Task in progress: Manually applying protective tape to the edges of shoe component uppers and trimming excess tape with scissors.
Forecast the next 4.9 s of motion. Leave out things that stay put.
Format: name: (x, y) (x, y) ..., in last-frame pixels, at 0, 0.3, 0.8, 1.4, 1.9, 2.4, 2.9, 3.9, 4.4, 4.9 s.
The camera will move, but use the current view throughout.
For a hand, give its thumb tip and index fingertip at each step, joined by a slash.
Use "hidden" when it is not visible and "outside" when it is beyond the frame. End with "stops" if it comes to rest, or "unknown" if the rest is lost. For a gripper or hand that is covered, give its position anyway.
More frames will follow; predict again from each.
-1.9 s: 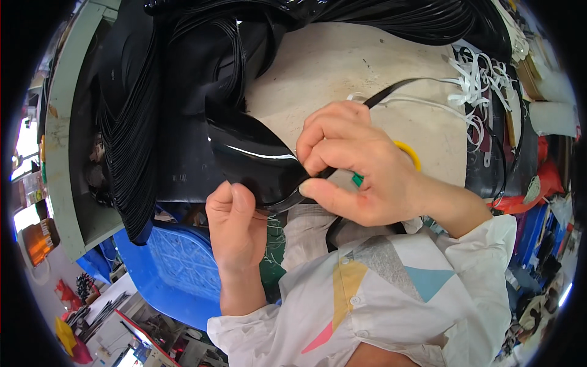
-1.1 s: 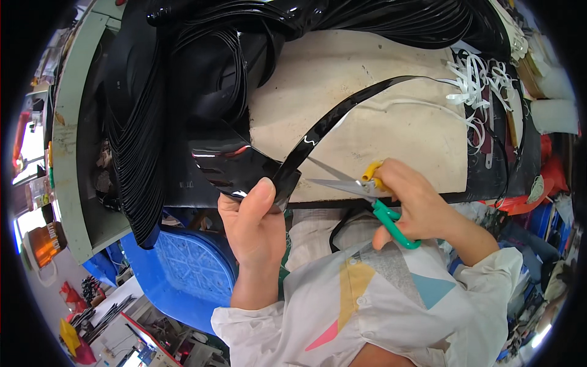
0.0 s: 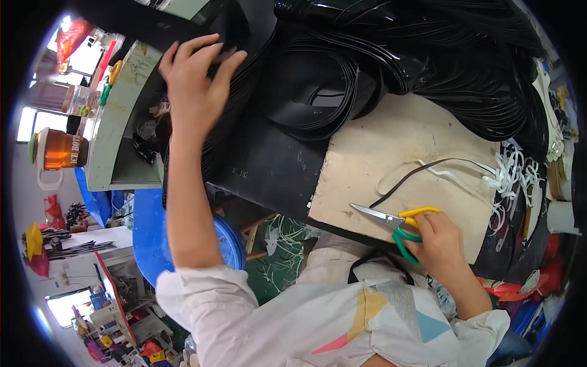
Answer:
glossy black shoe upper: hidden hidden (315, 93) (309, 92) (336, 131) (373, 154) (384, 174) (349, 176) (349, 179) (347, 186)
black tape strip with white backing: (411, 173) (411, 173) (449, 174) (430, 147) (421, 168) (451, 197) (428, 207) (406, 199) (395, 220) (412, 199)
left hand: (236, 66)/(224, 58) (235, 74)/(223, 70) (346, 76)/(342, 88) (331, 88)/(325, 100) (314, 158)/(327, 150) (374, 193)/(380, 176) (385, 214)/(399, 196) (352, 203)/(338, 226) (338, 209)/(347, 209) (328, 224)/(344, 207)
right hand: (409, 241)/(416, 220) (422, 232)/(423, 207) (407, 194)/(406, 193) (368, 132)/(368, 123) (369, 157)/(384, 144) (427, 192)/(424, 174) (409, 210)/(411, 208) (404, 211)/(412, 181) (404, 230)/(416, 224) (390, 211)/(393, 199)

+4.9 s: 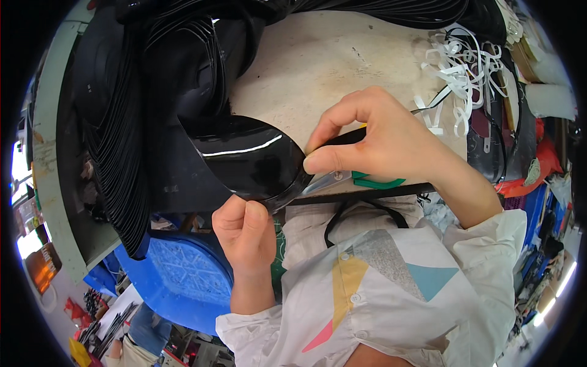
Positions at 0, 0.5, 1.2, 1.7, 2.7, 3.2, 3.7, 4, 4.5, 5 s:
scissors with yellow and green handles: (343, 175) (343, 175) (374, 166) (347, 179) (345, 171) stops
glossy black shoe upper: (249, 161) (226, 172) (210, 166) (213, 162) hidden hidden hidden hidden hidden hidden
glossy black shoe upper: hidden hidden hidden hidden (181, 75) (185, 71) (172, 120) (221, 133) (283, 113) (285, 125)
black tape strip with white backing: (347, 139) (311, 180) (303, 111) (304, 106) (359, 87) (292, 28) (222, 85) (281, 117) (336, 156) (346, 149)
left hand: (248, 215)/(259, 186) (246, 211)/(232, 172) (231, 189)/(218, 148) (243, 189)/(229, 151) (133, 60)/(128, 65) (164, 67)/(179, 78) (147, 153)/(171, 131) (193, 158)/(224, 143) (301, 172)/(308, 148) (311, 178)/(317, 147)
right hand: (319, 168)/(321, 148) (292, 201)/(297, 185) (381, 195)/(391, 158) (344, 229)/(374, 182) (313, 130)/(298, 122) (205, 44)/(209, 23) (193, 125)/(196, 84) (268, 158)/(266, 114) (356, 157)/(352, 142) (332, 156)/(341, 152)

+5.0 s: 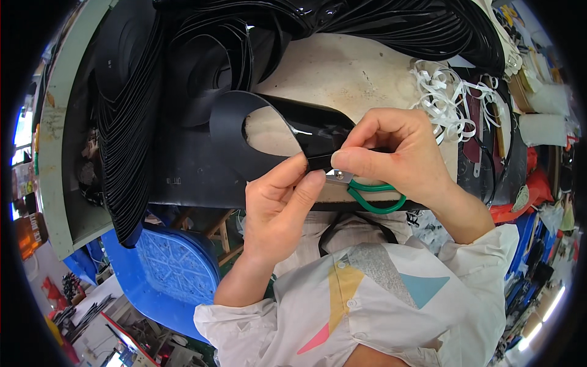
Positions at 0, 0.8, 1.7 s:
glossy black shoe upper: (301, 130) (272, 146) (247, 172)
black tape strip with white backing: (353, 156) (326, 180) (311, 185)
left hand: (320, 178)/(327, 153) (270, 178)/(283, 198) (277, 209)/(262, 177)
right hand: (341, 160)/(349, 158) (358, 189)/(371, 177) (307, 196)/(308, 180)

